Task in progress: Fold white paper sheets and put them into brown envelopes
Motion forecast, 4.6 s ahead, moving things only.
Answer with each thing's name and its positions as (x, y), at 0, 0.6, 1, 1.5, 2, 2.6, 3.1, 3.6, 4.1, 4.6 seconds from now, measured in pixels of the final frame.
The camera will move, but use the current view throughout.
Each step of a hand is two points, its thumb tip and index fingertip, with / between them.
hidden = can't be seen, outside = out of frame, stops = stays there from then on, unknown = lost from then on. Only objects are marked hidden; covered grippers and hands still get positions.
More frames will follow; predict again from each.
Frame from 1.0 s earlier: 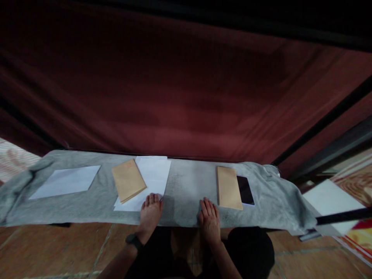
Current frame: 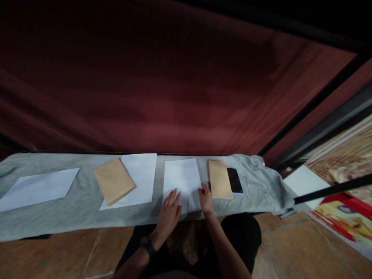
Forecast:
white paper sheet: (182, 184) (182, 185) (181, 186) (179, 187) (182, 184) (183, 187) (180, 195) (180, 186) stops
left hand: (178, 207)/(180, 196) (177, 188)/(177, 178) (187, 173)/(186, 165) (179, 170)/(178, 163) (179, 209)/(182, 197) (171, 214)/(175, 207) (163, 218)/(166, 217) (167, 187)/(161, 176) (165, 193)/(164, 180) (179, 190)/(179, 179)
right hand: (200, 190)/(198, 185) (184, 184)/(184, 176) (187, 184)/(188, 175) (182, 172)/(185, 165) (188, 202)/(191, 191) (198, 217)/(196, 203) (205, 211)/(202, 203) (199, 193)/(197, 195) (199, 194)/(198, 184) (183, 190)/(183, 180)

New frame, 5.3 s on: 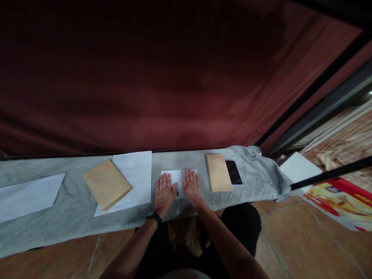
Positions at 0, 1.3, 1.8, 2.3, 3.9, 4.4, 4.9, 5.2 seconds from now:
white paper sheet: (178, 184) (179, 184) (180, 184) (180, 184) (179, 183) (187, 171) (185, 185) (184, 185)
left hand: (175, 185)/(170, 175) (172, 187)/(168, 177) (173, 188)/(168, 178) (182, 195)/(180, 183) (166, 189)/(165, 186) (172, 180)/(170, 175) (169, 189)/(166, 177) (178, 192)/(177, 181)
right hand: (185, 181)/(186, 172) (188, 182)/(192, 172) (183, 195)/(186, 184) (191, 197)/(195, 185) (192, 198)/(196, 186) (197, 180)/(190, 171) (197, 196)/(192, 199) (191, 197)/(189, 191)

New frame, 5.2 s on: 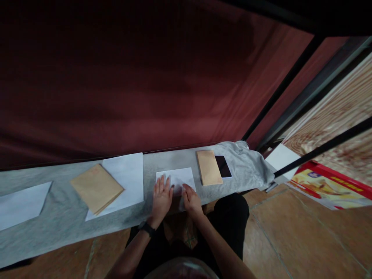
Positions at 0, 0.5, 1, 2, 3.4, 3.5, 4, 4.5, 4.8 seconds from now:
left hand: (169, 189)/(168, 179) (166, 192)/(162, 182) (175, 183)/(173, 173) (164, 180)/(159, 172) (166, 195)/(161, 185) (164, 196)/(159, 186) (179, 200)/(177, 189) (176, 174)/(178, 170) (175, 174)/(177, 173)
right hand: (182, 192)/(180, 187) (184, 191)/(186, 180) (183, 189)/(186, 180) (181, 179)/(184, 170) (185, 194)/(188, 183) stops

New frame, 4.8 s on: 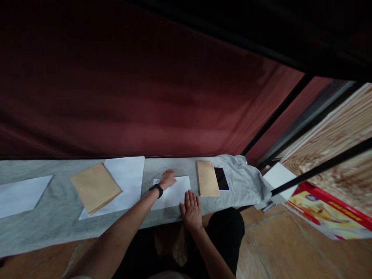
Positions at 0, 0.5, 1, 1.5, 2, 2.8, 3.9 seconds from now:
white paper sheet: (171, 192) (172, 177) (177, 170) (175, 197) (175, 194) stops
left hand: (174, 181)/(176, 180) (169, 170)/(164, 172) (168, 169)/(164, 169) (159, 205)/(165, 203) (163, 202)/(163, 204) (163, 199)/(162, 203) (171, 203)/(169, 190)
right hand: (182, 205)/(186, 193) (190, 193)/(191, 186) (188, 179)/(186, 179) (189, 206)/(183, 201) (188, 202)/(186, 200) (188, 199)/(189, 198) (182, 200)/(185, 189)

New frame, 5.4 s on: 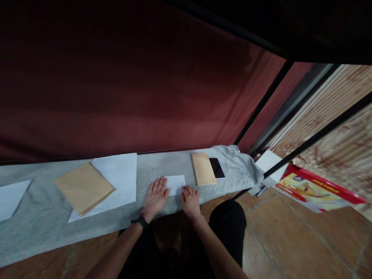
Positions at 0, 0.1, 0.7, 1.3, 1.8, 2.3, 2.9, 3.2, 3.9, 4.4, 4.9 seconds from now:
white paper sheet: (173, 185) (173, 185) (172, 186) (172, 187) (171, 190) (173, 189) (171, 183) (173, 178) (173, 184) stops
left hand: (168, 191)/(167, 181) (167, 188)/(167, 180) (165, 178)/(167, 177) (162, 199)/(169, 195) (176, 194)/(178, 185) (169, 192)/(168, 181) (163, 180)/(164, 174) (160, 184)/(165, 182) (174, 191)/(174, 181) (179, 186)/(181, 178) (184, 187)/(185, 179)
right hand: (183, 194)/(180, 187) (183, 187)/(180, 181) (183, 176)/(181, 175) (186, 199)/(180, 196) (176, 196)/(178, 185) (181, 188)/(180, 182) (183, 174)/(179, 174) (184, 183)/(180, 182) (176, 191)/(179, 181) (176, 192)/(178, 181) (182, 199)/(182, 190)

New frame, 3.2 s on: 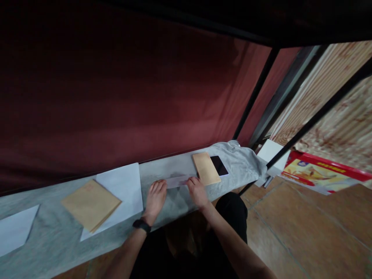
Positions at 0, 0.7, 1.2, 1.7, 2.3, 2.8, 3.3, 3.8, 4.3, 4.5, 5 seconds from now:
white paper sheet: (176, 182) (177, 188) (177, 189) (177, 188) (178, 188) (176, 189) (176, 190) (177, 190) (178, 184) (179, 190) (179, 192)
left hand: (164, 190)/(168, 187) (179, 195)/(178, 185) (184, 190)/(185, 181) (188, 190)/(189, 182) (177, 192)/(178, 182) (172, 192)/(171, 182) (169, 184)/(170, 180) (169, 184)/(170, 181) (170, 190)/(173, 189) (172, 202)/(175, 199) (179, 197)/(178, 188)
right hand: (188, 186)/(184, 185) (181, 194)/(182, 184) (181, 195)/(182, 184) (188, 202)/(186, 193) (187, 198)/(185, 192) (181, 192)/(183, 183) (186, 181)/(185, 178) (186, 179)/(184, 178) (189, 189)/(185, 189) (193, 200)/(186, 198) (182, 197)/(182, 187)

